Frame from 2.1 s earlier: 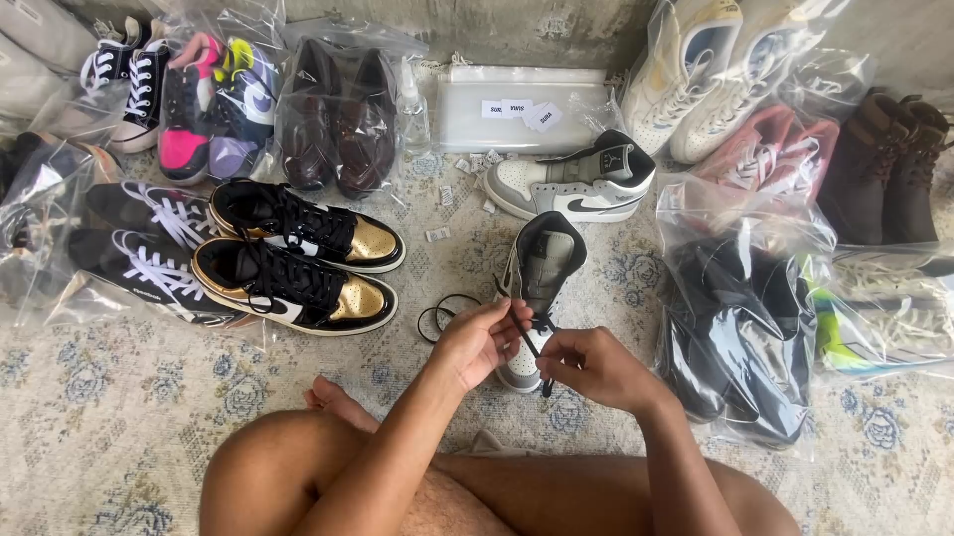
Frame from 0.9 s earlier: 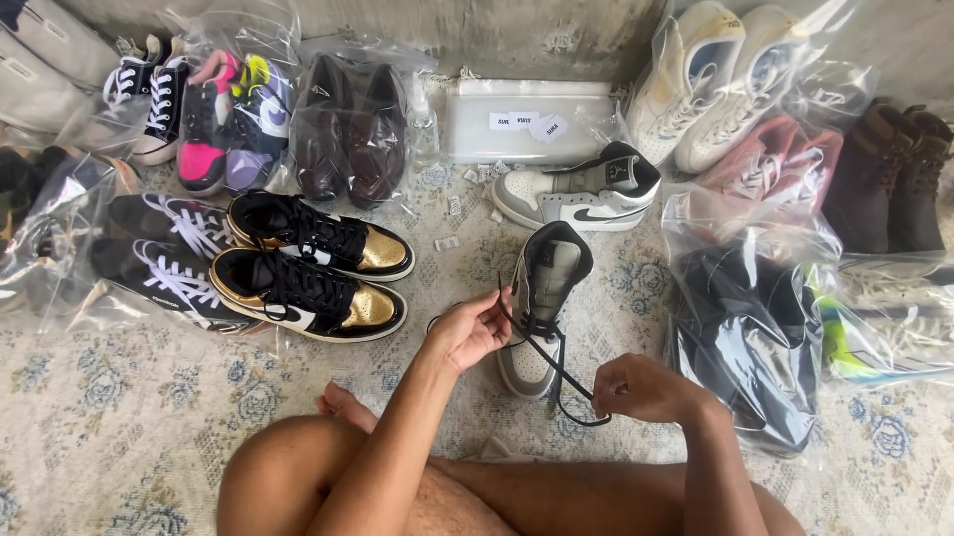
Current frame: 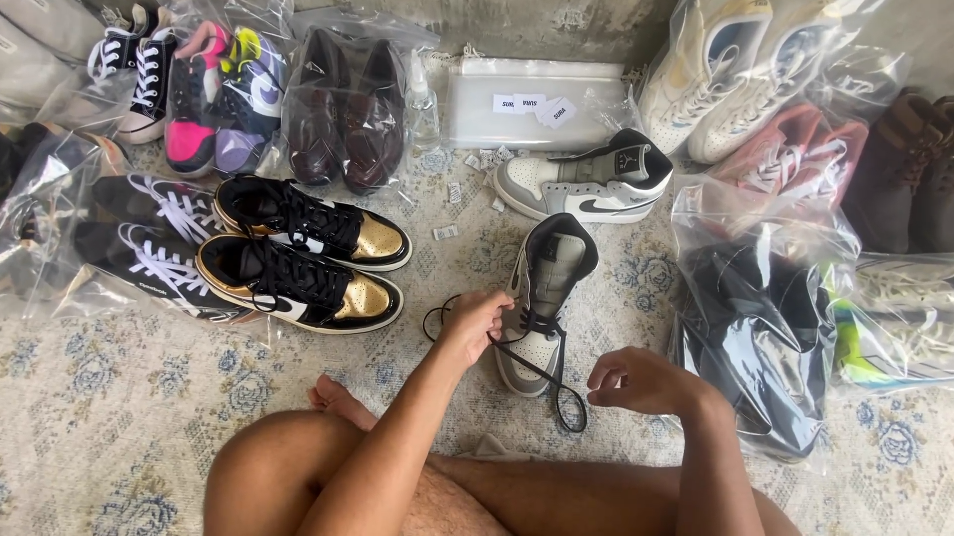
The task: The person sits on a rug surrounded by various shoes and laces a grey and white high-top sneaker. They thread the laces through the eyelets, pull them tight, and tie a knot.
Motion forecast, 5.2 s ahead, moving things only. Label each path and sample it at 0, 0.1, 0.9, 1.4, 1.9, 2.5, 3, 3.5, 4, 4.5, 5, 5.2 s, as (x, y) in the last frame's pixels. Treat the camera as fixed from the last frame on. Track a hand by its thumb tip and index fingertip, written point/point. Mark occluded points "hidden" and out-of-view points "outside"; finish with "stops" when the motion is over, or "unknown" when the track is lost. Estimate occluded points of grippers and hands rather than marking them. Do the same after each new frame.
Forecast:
black shoelace: (531, 362) (529, 362) (529, 363) (527, 363) (525, 363) (499, 341) (515, 324) (541, 323) (546, 322) (550, 326) (521, 300) (521, 301)
left hand: (511, 297)/(512, 304) (513, 300)/(513, 307) (511, 302)/(509, 306) (517, 304)/(517, 308) (523, 301)/(522, 309) (475, 266)/(481, 274) (535, 299)/(513, 311) (529, 319)/(513, 331) (560, 349)/(570, 366) (597, 397)/(615, 403) (403, 248)/(395, 222) (407, 249)/(396, 219)
right hand: (589, 394)/(593, 389) (589, 389)/(590, 384) (584, 367)/(578, 363) (571, 341)/(561, 335) (537, 316)/(530, 312) (539, 311)/(534, 316) (545, 312)/(544, 317) (577, 325)/(575, 321) (573, 319)/(572, 315) (575, 319)/(571, 319) (573, 321)/(567, 317) (574, 324)/(569, 324)

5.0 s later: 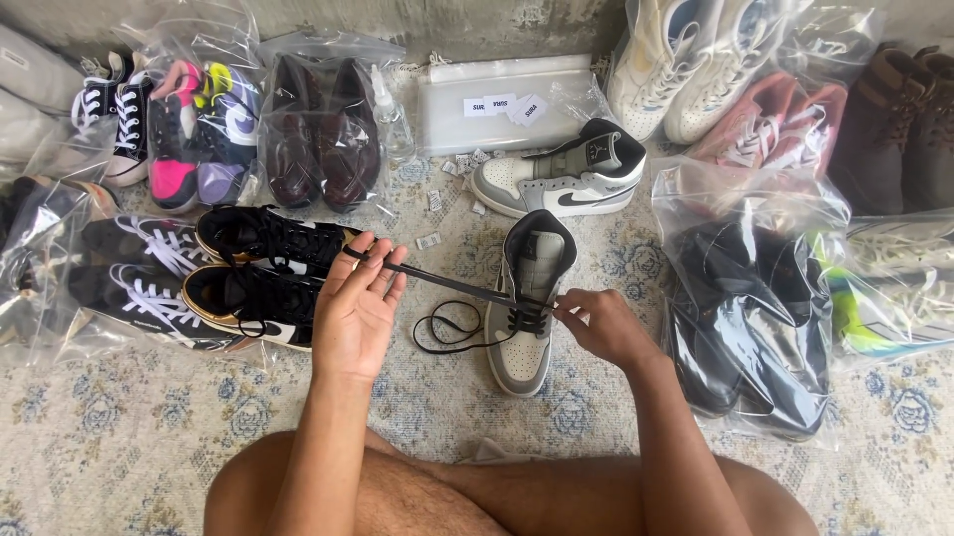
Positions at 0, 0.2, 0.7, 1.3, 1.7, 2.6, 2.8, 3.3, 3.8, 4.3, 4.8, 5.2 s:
black shoelace: (504, 301) (504, 302) (505, 302) (505, 301) (507, 302) (511, 304) (523, 304) (526, 306) (528, 306) (529, 306) (510, 304) (514, 310)
left hand: (375, 261)/(368, 236) (379, 262)/(368, 233) (384, 263)/(374, 236) (415, 268)/(381, 223) (413, 267)/(381, 225) (415, 262)/(400, 234) (429, 268)/(416, 240) (515, 293)/(465, 248) (518, 298)/(464, 246) (510, 297)/(479, 259) (443, 256)/(447, 247) (502, 276)/(464, 248)
right hand: (563, 317)/(557, 313) (563, 320)/(559, 321) (577, 329)/(572, 332) (546, 312)/(553, 307) (556, 311)/(549, 296) (582, 309)/(581, 305) (579, 314)/(574, 308) (558, 307)/(554, 293) (597, 310)/(587, 302) (630, 334)/(622, 321) (539, 294)/(541, 292) (538, 307)/(544, 303)

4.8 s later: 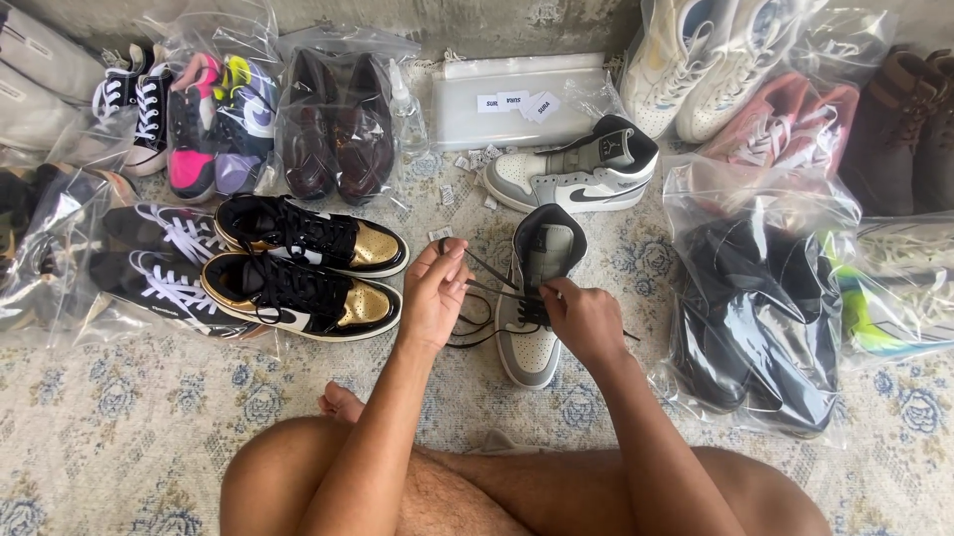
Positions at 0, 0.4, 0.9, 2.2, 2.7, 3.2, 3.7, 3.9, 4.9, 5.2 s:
black shoelace: (520, 301) (524, 307) (537, 306) (539, 308) (544, 304) (541, 306) (535, 310) (536, 310) (537, 312) (528, 307)
left hand: (456, 251)/(460, 243) (514, 272)/(475, 245) (526, 293)/(482, 264) (523, 295)/(507, 293) (521, 294)/(500, 279) (517, 311)/(516, 297) (514, 298)/(512, 296) (517, 294)/(522, 294) (523, 312)/(525, 308) (497, 293)/(525, 267)
right hand: (548, 292)/(549, 291) (547, 305)/(552, 301) (586, 315)/(589, 310) (574, 306)/(574, 303) (625, 322)/(619, 315) (577, 314)/(579, 299) (553, 303)/(555, 299) (555, 301)/(556, 297) (535, 330)/(535, 309) (541, 325)/(539, 313)

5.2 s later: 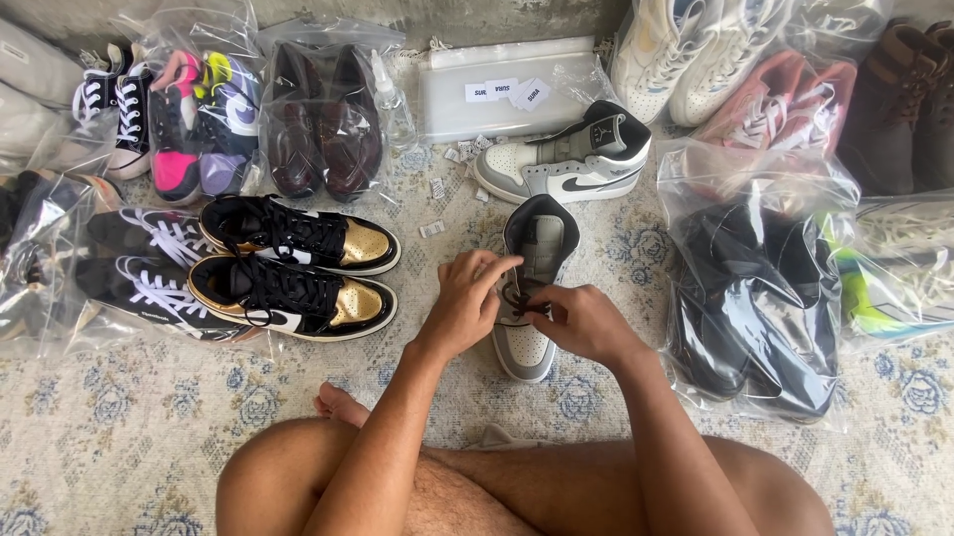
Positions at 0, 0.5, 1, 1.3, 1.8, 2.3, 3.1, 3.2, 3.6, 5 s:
black shoelace: (522, 302) (526, 306) (542, 299) (544, 301) (540, 304) (540, 304) (544, 299) (547, 298) (547, 302) (522, 306)
left hand: (490, 289)/(518, 262) (487, 304)/(523, 263) (509, 300)/(520, 262) (514, 290)/(520, 264) (568, 318)/(512, 247) (562, 323)/(506, 256) (553, 315)/(507, 264) (552, 316)/(506, 265) (551, 314)/(506, 263) (554, 317)/(512, 281)
right hand: (536, 321)/(534, 308) (547, 294)/(551, 293) (585, 299)/(588, 298) (609, 312)/(610, 308) (588, 322)/(589, 317) (572, 318)/(574, 314) (602, 313)/(597, 319) (604, 316)/(600, 324) (604, 321)/(605, 331) (648, 288)/(640, 320)

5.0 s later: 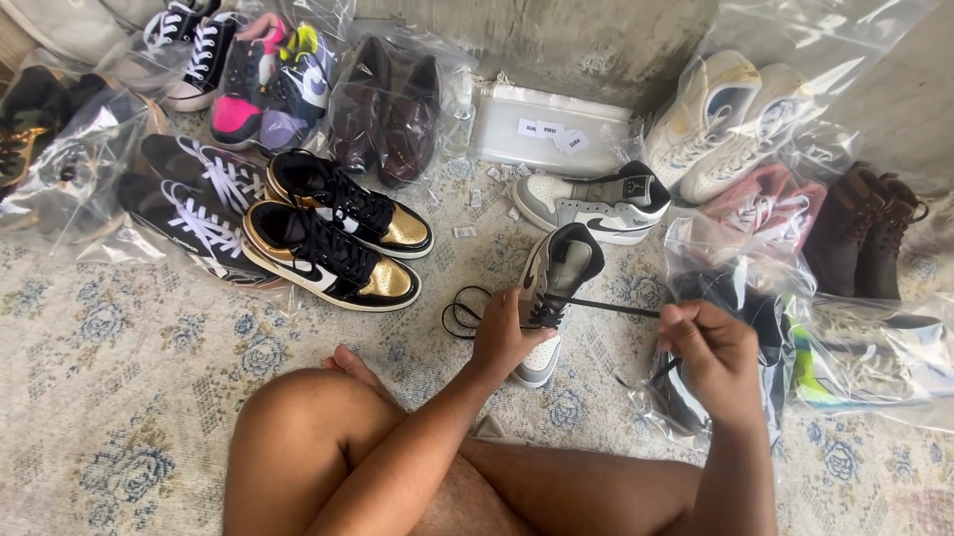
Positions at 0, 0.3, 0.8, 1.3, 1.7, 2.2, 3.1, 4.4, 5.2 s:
grey and white high-top sneaker: (552, 301) (557, 304) (553, 304) (543, 289) (543, 289) (543, 289) (558, 293) (536, 291) (527, 279)
black shoelace: (559, 304) (567, 306) (541, 311) (483, 263) (539, 293) (548, 304) (546, 310) (537, 304) (563, 300)
left hand: (553, 331)/(520, 293) (544, 330)/(533, 331) (542, 352)/(542, 361) (601, 355)/(604, 339) (608, 376)/(609, 370) (631, 435)/(622, 440) (519, 300)/(516, 303) (508, 294)/(505, 296) (544, 303)/(548, 306)
right hand: (671, 306)/(657, 331) (725, 252)/(705, 280) (539, 149)/(529, 185) (368, 86)/(374, 119) (412, 200)/(412, 204) (572, 333)/(581, 333) (577, 306)/(577, 308) (595, 319)/(595, 326) (690, 344)/(676, 344)

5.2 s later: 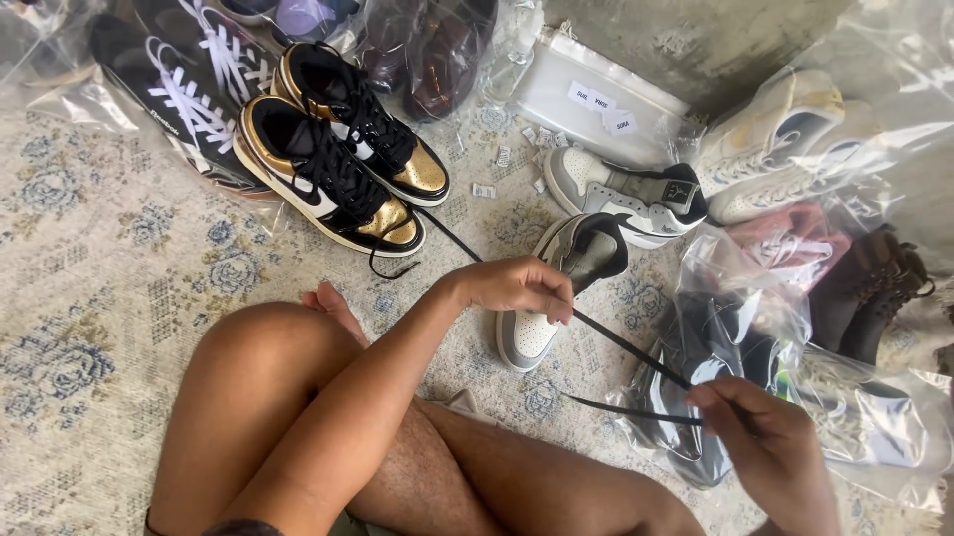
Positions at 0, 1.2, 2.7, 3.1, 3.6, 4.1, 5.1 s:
black shoelace: (584, 319) (581, 312) (580, 315) (565, 334) (572, 328) (566, 327) (562, 324)
left hand: (564, 316)/(568, 320) (483, 345)/(523, 309) (599, 361)/(587, 369) (571, 313)/(573, 302) (574, 318)/(570, 307) (569, 317)/(568, 309) (567, 309)/(568, 302)
right hand: (706, 405)/(690, 399) (855, 407)/(839, 400) (592, 349)/(591, 337) (601, 326)/(605, 322) (593, 322)/(596, 321) (581, 326)/(591, 329) (578, 320)/(585, 315)

